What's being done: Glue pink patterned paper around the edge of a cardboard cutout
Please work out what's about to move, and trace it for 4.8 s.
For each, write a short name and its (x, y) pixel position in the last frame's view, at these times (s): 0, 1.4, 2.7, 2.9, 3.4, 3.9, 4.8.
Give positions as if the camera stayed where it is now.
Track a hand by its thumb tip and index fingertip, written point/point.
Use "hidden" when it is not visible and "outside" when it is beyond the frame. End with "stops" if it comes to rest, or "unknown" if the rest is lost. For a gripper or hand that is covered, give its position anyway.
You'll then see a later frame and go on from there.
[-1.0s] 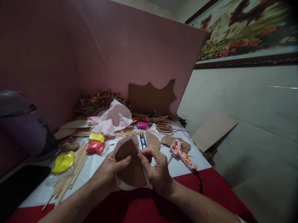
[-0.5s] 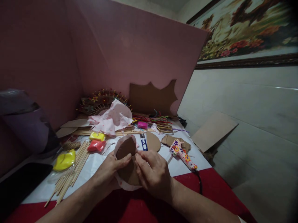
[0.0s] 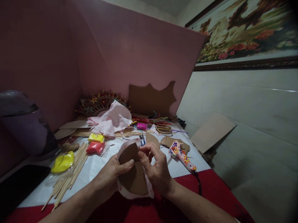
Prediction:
half-round cardboard cutout with pink patterned paper: (133, 172) (131, 171) (130, 169) (131, 168) (132, 169) (130, 164) (127, 165)
floral hot glue gun: (180, 154) (180, 154) (180, 154) (180, 154) (180, 154) (180, 154) (189, 142)
left hand: (137, 161)/(138, 151) (136, 159)/(136, 144) (134, 157)/(133, 142) (135, 157)/(135, 144) (135, 158)/(136, 145) (135, 157)/(130, 139) (133, 157)/(130, 139)
right hand: (141, 153)/(141, 153) (151, 152)/(144, 150) (148, 153)/(143, 154) (142, 151)/(141, 154) (140, 152)/(142, 158) (175, 135)/(175, 141) (187, 146)/(188, 141)

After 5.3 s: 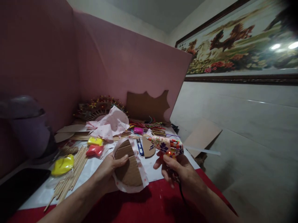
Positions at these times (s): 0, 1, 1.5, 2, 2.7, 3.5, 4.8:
floral hot glue gun: (168, 147) (148, 147) (147, 147) (148, 148) (149, 150) (153, 153) (151, 154)
left hand: (133, 156)/(132, 152) (133, 156)/(134, 148) (133, 157)/(134, 148) (133, 158)/(134, 149) (133, 159)/(135, 148) (133, 159)/(134, 147) (134, 160)/(135, 145)
right hand: (164, 155)/(157, 160) (143, 156)/(146, 164) (143, 156)/(145, 165) unknown

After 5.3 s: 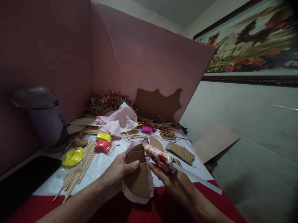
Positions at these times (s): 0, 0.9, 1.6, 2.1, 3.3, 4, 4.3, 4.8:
floral hot glue gun: (161, 158) (160, 159) (162, 165) (163, 163) (164, 165) (164, 168) (164, 170) hidden
right hand: (161, 171)/(148, 163) (160, 172)/(148, 164) (163, 179)/(149, 171) (165, 176)/(148, 166) (167, 181)/(149, 170) (166, 177)/(149, 171) (162, 176)/(149, 176) unknown

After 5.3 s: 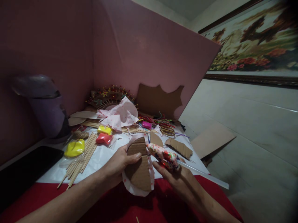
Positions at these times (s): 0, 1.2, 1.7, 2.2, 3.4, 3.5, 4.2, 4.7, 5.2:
floral hot glue gun: hidden (165, 164) (165, 164) hidden (165, 168) (165, 169) (168, 168) (167, 172) (168, 171)

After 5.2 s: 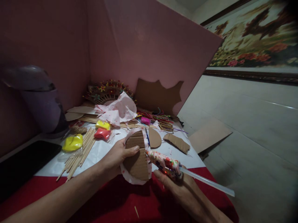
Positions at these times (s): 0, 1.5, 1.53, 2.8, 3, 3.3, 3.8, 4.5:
floral hot glue gun: (165, 164) (167, 169) (167, 170) (165, 166) (165, 168) stops

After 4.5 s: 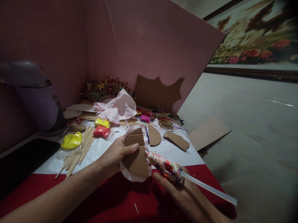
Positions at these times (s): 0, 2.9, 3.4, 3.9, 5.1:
half-round cardboard cutout with pink patterned paper: (136, 154) (135, 152) (135, 150) (136, 151) (141, 162)
floral hot glue gun: (166, 166) (185, 166) (183, 148) (179, 147) (186, 150)
left hand: (144, 145)/(142, 137) (142, 144)/(141, 133) (141, 142)/(140, 134) (143, 142)/(140, 131) (145, 153)/(148, 131)
right hand: (156, 171)/(151, 159) (173, 175)/(169, 162) (182, 151)/(182, 149) (181, 151)/(180, 146) (151, 133)/(146, 141)

